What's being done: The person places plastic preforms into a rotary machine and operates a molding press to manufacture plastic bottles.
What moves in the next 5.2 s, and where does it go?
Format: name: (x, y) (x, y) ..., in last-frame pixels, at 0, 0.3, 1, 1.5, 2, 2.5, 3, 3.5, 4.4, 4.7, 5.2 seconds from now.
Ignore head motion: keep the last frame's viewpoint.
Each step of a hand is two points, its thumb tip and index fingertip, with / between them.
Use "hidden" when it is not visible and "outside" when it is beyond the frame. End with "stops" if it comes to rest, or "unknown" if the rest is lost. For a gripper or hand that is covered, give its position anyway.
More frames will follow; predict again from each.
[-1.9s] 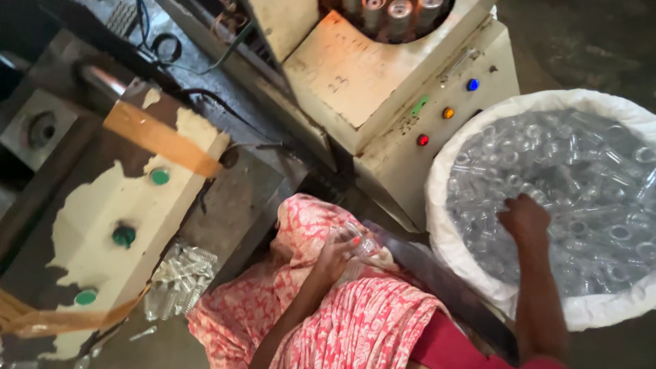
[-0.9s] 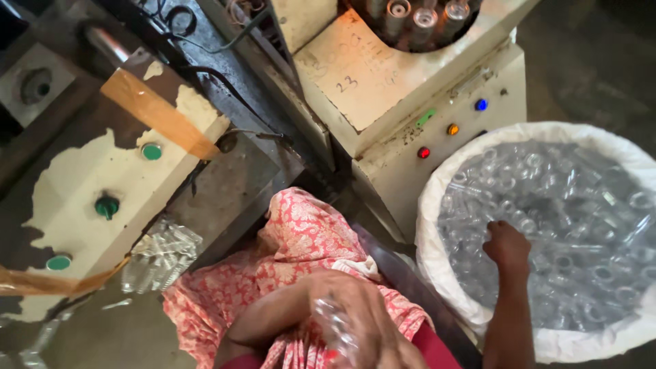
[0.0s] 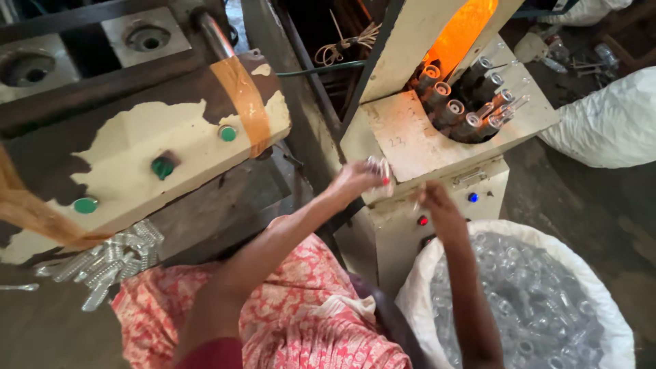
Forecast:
clear plastic preform: (382, 174) (436, 114) (461, 77) (460, 85) (430, 159) (392, 161) (428, 110) hidden hidden hidden hidden
clear plastic preform: (421, 203) (471, 105) (477, 95) (473, 108) (484, 104) (484, 104) (484, 104) (484, 104) (484, 104) hidden hidden
clear plastic preform: hidden hidden hidden hidden (437, 149) (450, 182) (445, 195) (459, 199) (495, 155) (481, 63) (435, 61)
left hand: (385, 181)/(382, 180) (441, 106)/(442, 92) (455, 83)/(463, 66) (458, 91)/(465, 72) (439, 180)/(449, 117) (398, 143)/(403, 148) (430, 109)/(428, 105) (454, 59)/(453, 56) (443, 110)/(456, 74) (313, 200)/(317, 184) (247, 238)/(245, 222)
right hand: (422, 194)/(423, 186) (483, 98)/(486, 88) (473, 99)/(475, 95) (467, 102)/(478, 94) (437, 157)/(437, 144) (458, 182)/(453, 175) (451, 198)/(447, 187) (465, 201)/(462, 193) (497, 158)/(499, 147) (493, 71)/(494, 59) (432, 69)/(435, 57)

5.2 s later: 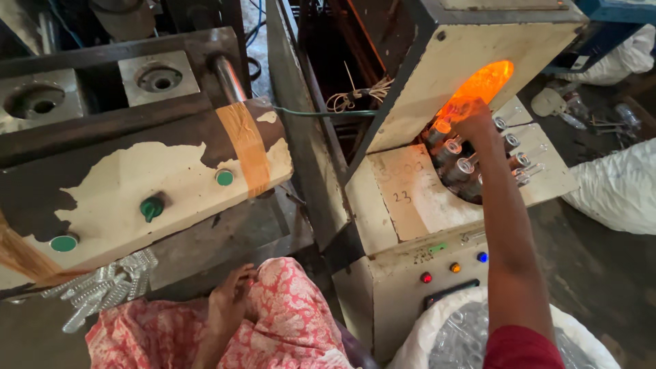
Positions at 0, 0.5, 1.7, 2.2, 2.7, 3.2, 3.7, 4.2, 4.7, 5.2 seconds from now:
clear plastic preform: hidden hidden (292, 281) (239, 262) (9, 159) (81, 98) (54, 109) (51, 104) (37, 119) hidden
clear plastic preform: hidden hidden hidden (414, 205) (269, 290) (197, 108) (147, 86) (145, 79) (160, 83) (160, 83)
left hand: (247, 282)/(247, 265) (258, 291)/(262, 276) (275, 283)/(284, 270) (230, 275)/(234, 253) (9, 170)/outside (70, 90)/(77, 89) (85, 114)/(61, 96) (83, 118)/(55, 94) (102, 187)/(50, 156) (93, 233)/(41, 192)
right hand: (453, 118)/(457, 107) (451, 125)/(454, 116) (464, 104)/(466, 96) (418, 210)/(426, 195) (279, 282)/(265, 276) (217, 116)/(204, 89) (150, 88)/(136, 78) (144, 86)/(149, 73) (206, 133)/(207, 103) (234, 177)/(219, 128)

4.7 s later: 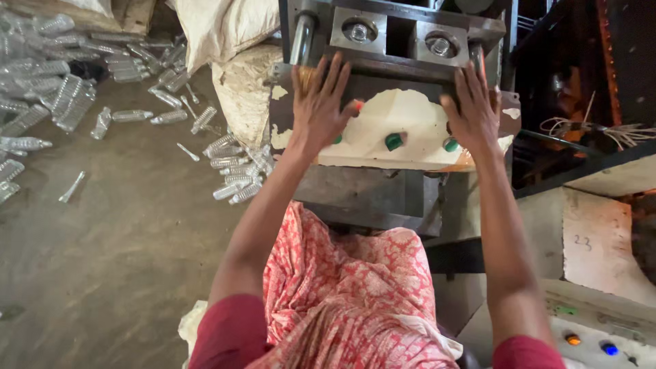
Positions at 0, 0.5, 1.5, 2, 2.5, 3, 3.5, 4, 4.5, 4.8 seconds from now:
clear plastic preform: hidden hidden hidden hidden outside (432, 302) (445, 283) (440, 290) (436, 291) (437, 299)
left hand: (358, 104)/(344, 64) (329, 135)/(331, 88) (333, 188)/(325, 165) (373, 208)/(359, 178) (345, 222)/(351, 211) (435, 293)/(441, 292) (436, 293)/(441, 278) (433, 295)/(440, 289) (426, 300)/(434, 293) (431, 315)/(447, 267)
right hand: (448, 100)/(462, 75) (447, 147)/(467, 101) (496, 294)/(510, 271) outside outside (428, 313)/(427, 283) (451, 291)/(443, 276) (457, 302)/(454, 280) (443, 299)/(446, 286) (439, 307)/(435, 293)

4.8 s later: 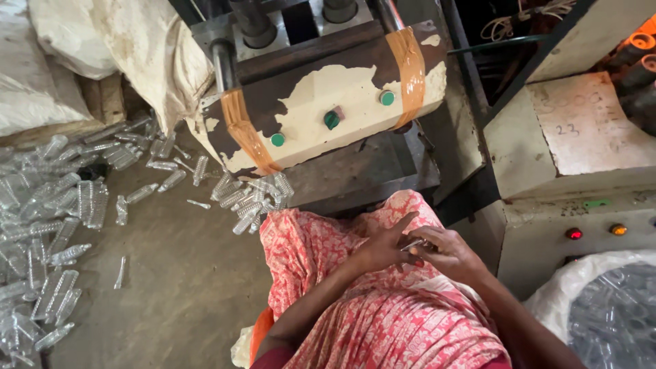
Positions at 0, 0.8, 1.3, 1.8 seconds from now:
clear plastic preform: (413, 244) (649, 45) (642, 56) (641, 69)
left hand: (415, 260)/(416, 211) (354, 237)/(358, 219) (359, 237)/(368, 235) (370, 240)/(378, 232)
right hand: (414, 250)/(408, 240) outside (651, 49)/outside (629, 75)/(643, 65)

